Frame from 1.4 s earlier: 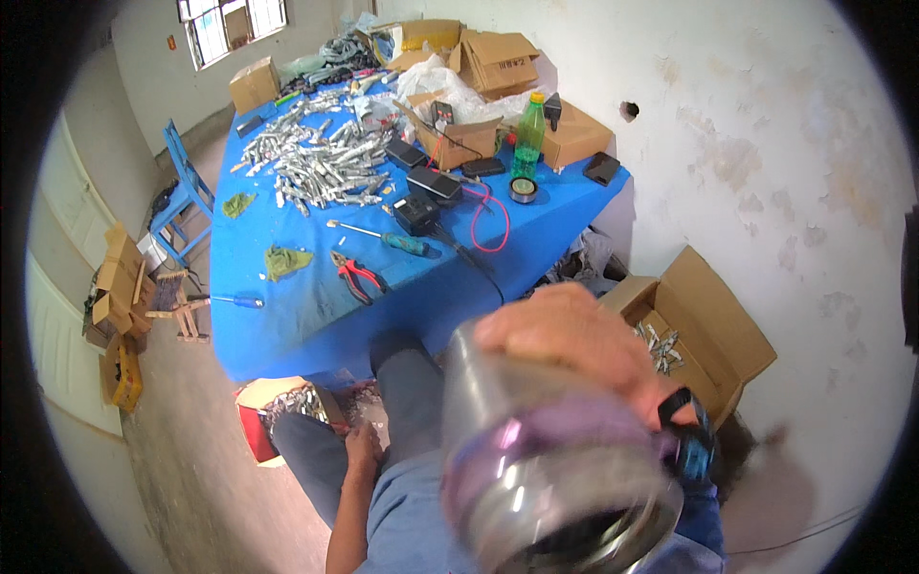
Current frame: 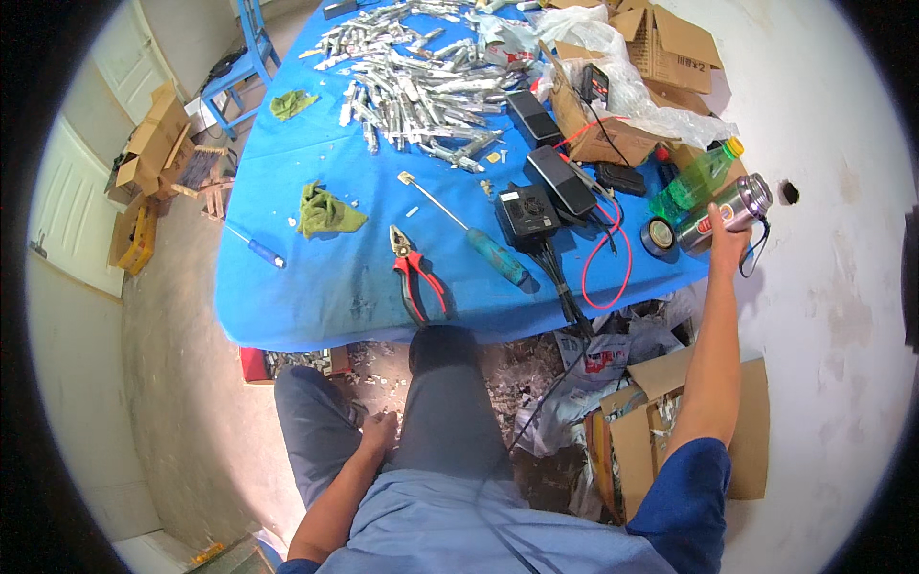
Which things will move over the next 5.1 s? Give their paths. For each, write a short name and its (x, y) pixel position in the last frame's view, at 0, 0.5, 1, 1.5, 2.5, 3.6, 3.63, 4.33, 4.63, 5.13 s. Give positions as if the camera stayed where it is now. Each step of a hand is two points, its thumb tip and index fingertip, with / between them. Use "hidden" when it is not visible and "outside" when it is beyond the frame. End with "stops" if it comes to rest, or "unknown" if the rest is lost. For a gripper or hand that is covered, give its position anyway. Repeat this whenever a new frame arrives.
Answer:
slim silver metal part: hidden hidden (456, 153) (425, 191) (375, 377) (351, 320) (354, 317) (361, 318) stops
long screwdriver with teal handle: (468, 231) (468, 231) (468, 231) (468, 231) (468, 231) (466, 227) (471, 227) (422, 357) (427, 362) (433, 368)
left hand: (394, 409)/(394, 421) (400, 411)/(403, 422) (378, 412)/(386, 421) (390, 407)/(393, 418) (366, 399)/(383, 422) (354, 332)/(363, 355) (355, 330)/(363, 353) (368, 331)/(366, 347) (354, 328)/(365, 349) (352, 325)/(366, 353)
right hand: (712, 208)/(734, 218) (594, 235)/(597, 224) (466, 167)/(481, 159) (453, 193)/(457, 204) (379, 370)/(374, 360) (483, 245)/(493, 228) (486, 247)/(496, 231) (448, 378)/(447, 352) (454, 389)/(452, 363) (455, 397)/(457, 370)

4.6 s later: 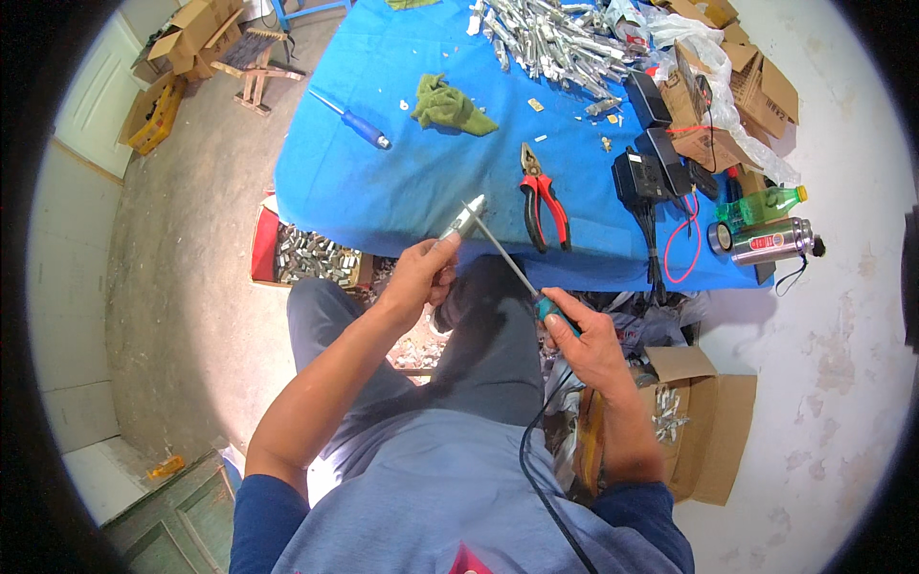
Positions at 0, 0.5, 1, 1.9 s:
slim silver metal part: (461, 224) (464, 225) (468, 233) (474, 236)
long screwdriver with teal handle: (530, 287) (531, 295) (541, 308) (558, 315)
left hand: (455, 235)/(453, 261) (451, 231)/(455, 265) (477, 249)/(462, 266) (482, 251)/(470, 267)
right hand: (550, 320)/(546, 294) (546, 329)/(546, 303) (556, 345)/(559, 312) (585, 356)/(581, 320)

